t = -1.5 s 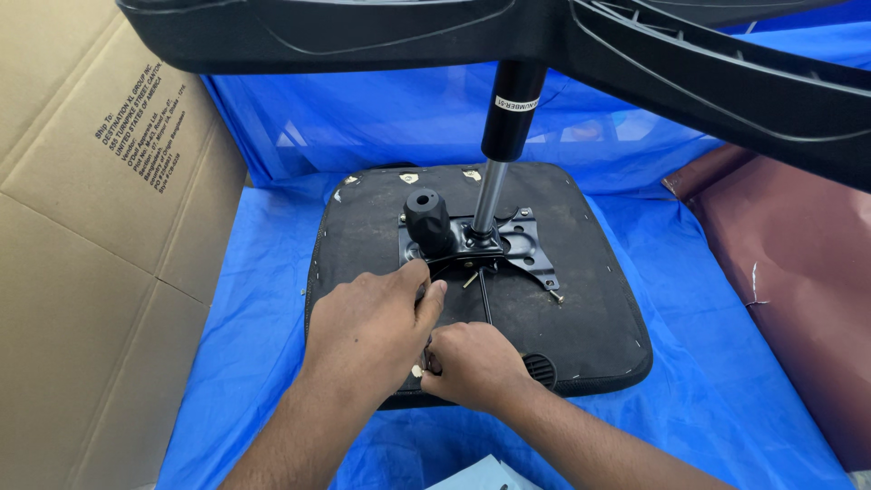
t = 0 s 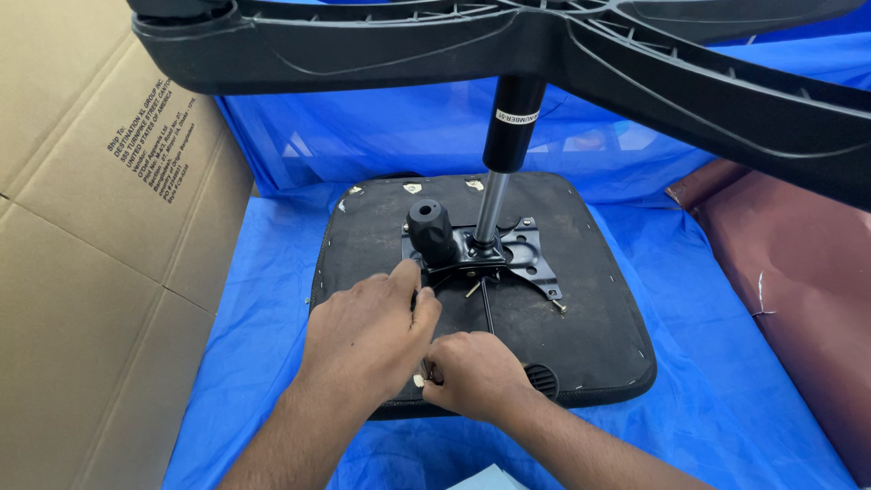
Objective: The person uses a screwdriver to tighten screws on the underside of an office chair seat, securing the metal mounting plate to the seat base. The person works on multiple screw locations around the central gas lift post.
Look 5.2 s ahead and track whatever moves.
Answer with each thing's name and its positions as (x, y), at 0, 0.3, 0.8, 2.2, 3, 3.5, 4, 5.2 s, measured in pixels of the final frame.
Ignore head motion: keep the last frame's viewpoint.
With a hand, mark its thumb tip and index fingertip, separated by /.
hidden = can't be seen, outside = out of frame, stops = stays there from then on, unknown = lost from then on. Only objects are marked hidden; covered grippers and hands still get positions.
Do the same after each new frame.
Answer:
screwdriver with patterned handle: (414, 299) (416, 303) (413, 304) (421, 303) (404, 307) (406, 312) (308, 290) (379, 301)
left hand: (423, 292)/(405, 307) (430, 290)/(412, 303) (420, 294)/(406, 301) (430, 296)/(415, 302) (415, 298)/(404, 299) (424, 295)/(407, 311) (278, 275)/(286, 283) (376, 335)/(368, 305)

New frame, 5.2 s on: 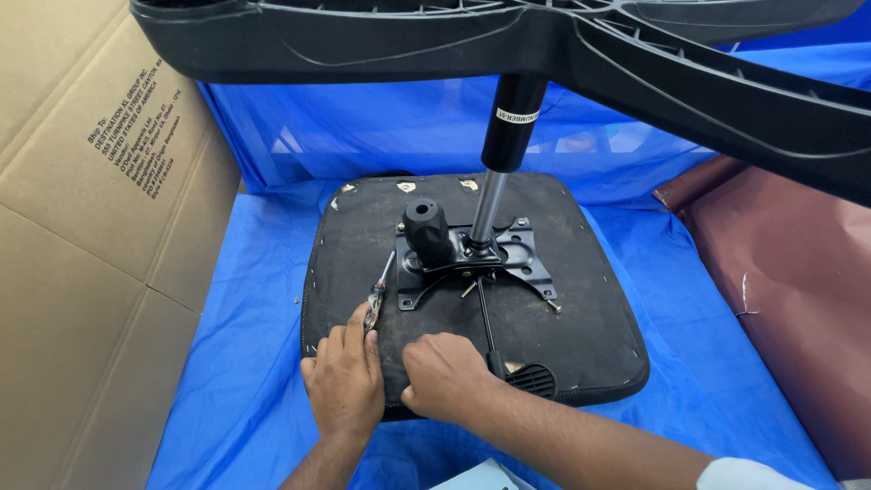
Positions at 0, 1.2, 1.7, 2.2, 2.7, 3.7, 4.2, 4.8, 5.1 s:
brass-colored screw: hidden hidden hidden (419, 375) (421, 379) (548, 295) (552, 304) (548, 305) (555, 298)
left hand: (373, 333)/(365, 303) (374, 332)/(364, 301) (375, 334)/(364, 304) (376, 332)/(364, 302) (376, 333)/(366, 302) (379, 336)/(370, 304) (384, 340)/(374, 303) (374, 332)/(374, 305) (357, 295)/(364, 292)
right hand: (416, 389)/(430, 382) (415, 375)/(425, 378) (425, 385)/(426, 388) (420, 385)/(417, 383) (425, 388)/(420, 387) (556, 295)/(556, 286) (544, 306)/(546, 295) (525, 378)/(540, 291) (535, 380)/(529, 351)

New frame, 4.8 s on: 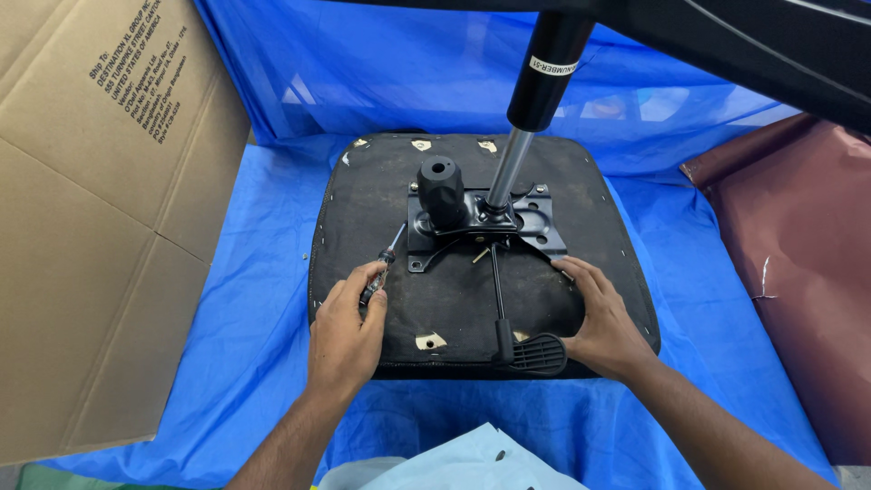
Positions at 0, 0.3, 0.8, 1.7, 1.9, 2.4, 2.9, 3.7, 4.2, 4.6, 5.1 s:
screwdriver with patterned handle: (380, 269) (369, 253) (495, 250) (524, 248) (533, 250) (536, 249) (541, 252) (547, 252) (554, 244) (556, 246) (565, 251)
left hand: (381, 291)/(382, 264) (365, 252)/(372, 249) (525, 258)/(500, 269) (551, 253)/(528, 256) (557, 257)/(529, 262) (561, 253)/(531, 252) (566, 257)/(536, 261) (574, 256)/(539, 256) (582, 249)/(546, 251) (583, 252)/(546, 253) (593, 257)/(552, 254)
right hand: (532, 348)/(555, 261) (541, 351)/(538, 321) (526, 357)/(537, 337) (523, 352)/(526, 338) (518, 351)/(515, 326) (518, 350)/(512, 318) (527, 360)/(531, 341) (525, 351)/(525, 332) stops

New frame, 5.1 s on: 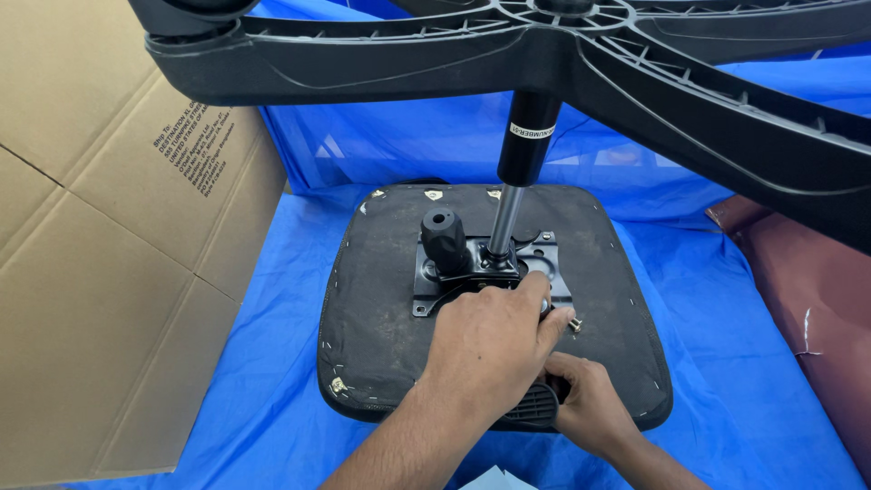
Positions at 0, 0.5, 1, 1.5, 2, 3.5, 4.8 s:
screwdriver with patterned handle: (546, 306) (571, 315) (580, 322) (577, 314) (574, 313) hidden hidden
left hand: (570, 313)/(535, 309) (583, 316)/(554, 309) (590, 317)/(562, 310) (580, 319)/(551, 310) (580, 315)/(553, 303) (592, 318)/(563, 322) (579, 315)/(555, 311)
right hand: (522, 401)/(523, 377) (528, 392)/(534, 373) (528, 402)/(529, 381) (530, 394)/(534, 378) (529, 398)/(530, 379) (529, 403)/(531, 383) (536, 402)/(537, 388)

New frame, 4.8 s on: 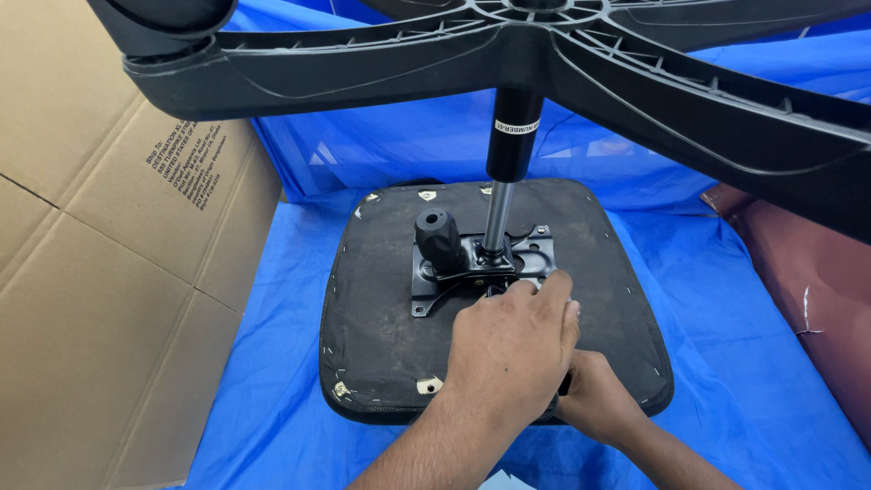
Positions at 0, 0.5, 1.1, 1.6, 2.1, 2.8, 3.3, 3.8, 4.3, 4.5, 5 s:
left hand: (573, 309)/(550, 305) (577, 316)/(553, 310) (597, 316)/(565, 331) (595, 315)/(570, 320) (585, 317)/(558, 314) (576, 307)/(558, 301) (573, 307)/(551, 302) (574, 306)/(554, 293) (573, 309)/(547, 320) (588, 318)/(557, 328) (580, 324)/(555, 321)
right hand: (539, 397)/(539, 383) (534, 397)/(531, 382) (524, 386)/(529, 371) (524, 377)/(526, 357) (531, 382)/(533, 375) (538, 390)/(532, 375) (530, 397)/(529, 379) (530, 397)/(529, 379) (528, 393)/(530, 380) (527, 382)/(526, 365) (520, 381)/(521, 359)

